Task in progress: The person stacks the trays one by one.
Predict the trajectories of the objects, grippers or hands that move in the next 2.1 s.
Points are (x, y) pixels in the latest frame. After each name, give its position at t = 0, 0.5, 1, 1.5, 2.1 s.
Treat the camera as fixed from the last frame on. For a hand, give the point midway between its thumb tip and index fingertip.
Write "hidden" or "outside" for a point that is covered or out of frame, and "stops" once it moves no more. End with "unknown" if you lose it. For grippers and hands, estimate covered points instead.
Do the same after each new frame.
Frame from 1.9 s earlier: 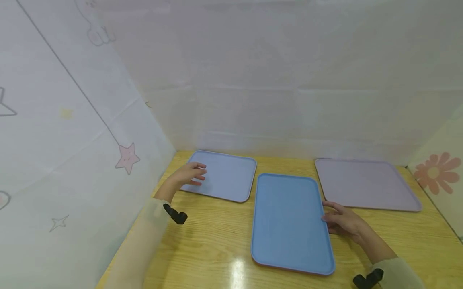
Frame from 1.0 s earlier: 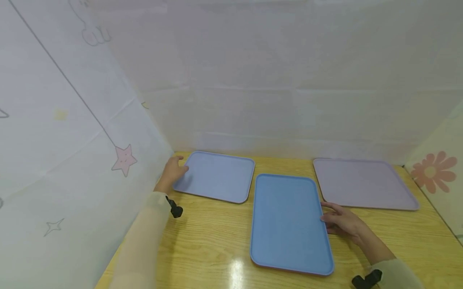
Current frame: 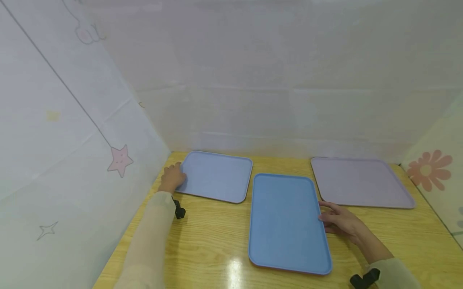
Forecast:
left hand: (176, 168) (174, 167) (169, 176) (170, 170) unknown

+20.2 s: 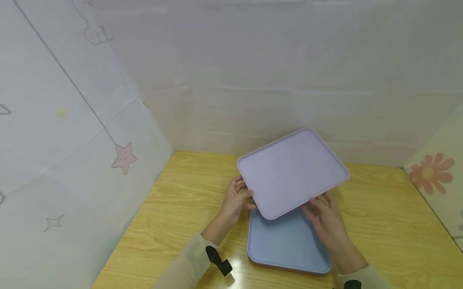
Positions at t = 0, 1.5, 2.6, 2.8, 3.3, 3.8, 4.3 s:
light purple tray: (292, 173) (289, 190) (290, 210) (291, 210) (291, 214) (290, 216) (289, 218)
left hand: (244, 184) (235, 177) (250, 191) (250, 191) (251, 196) stops
right hand: (309, 193) (318, 192) (318, 198) (316, 199) (315, 203) (314, 206) (314, 208)

